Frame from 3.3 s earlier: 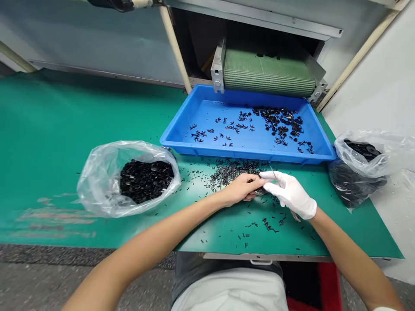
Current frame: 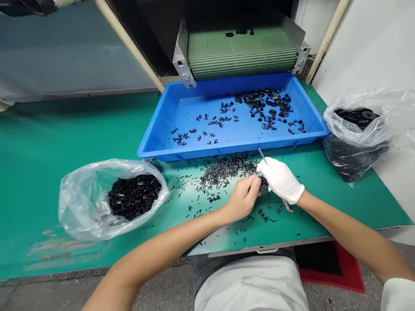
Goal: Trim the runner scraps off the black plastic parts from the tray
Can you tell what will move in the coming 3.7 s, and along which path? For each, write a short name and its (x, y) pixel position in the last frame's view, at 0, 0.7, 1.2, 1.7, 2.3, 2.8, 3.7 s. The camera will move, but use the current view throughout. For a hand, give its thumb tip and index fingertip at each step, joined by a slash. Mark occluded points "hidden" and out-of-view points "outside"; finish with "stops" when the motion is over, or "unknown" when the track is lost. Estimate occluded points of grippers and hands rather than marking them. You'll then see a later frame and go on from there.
thin metal trimming knife: (265, 161) (266, 156) (301, 138) (265, 164) (269, 159) (273, 150) (304, 135)
handful of black plastic parts: (262, 183) (262, 137) (263, 109) (255, 178) (226, 122) (238, 118) (256, 111)
left hand: (261, 179)/(257, 195) (270, 106)/(269, 106) (272, 103)/(267, 107) (258, 172)/(255, 185) (232, 109)/(230, 117) (265, 92)/(267, 96) (269, 102)/(266, 113)
right hand: (260, 165)/(262, 176) (266, 158)/(268, 167) (285, 136)/(288, 124) (256, 171)/(260, 179) (266, 165)/(270, 171) (273, 151)/(274, 161) (292, 134)/(287, 121)

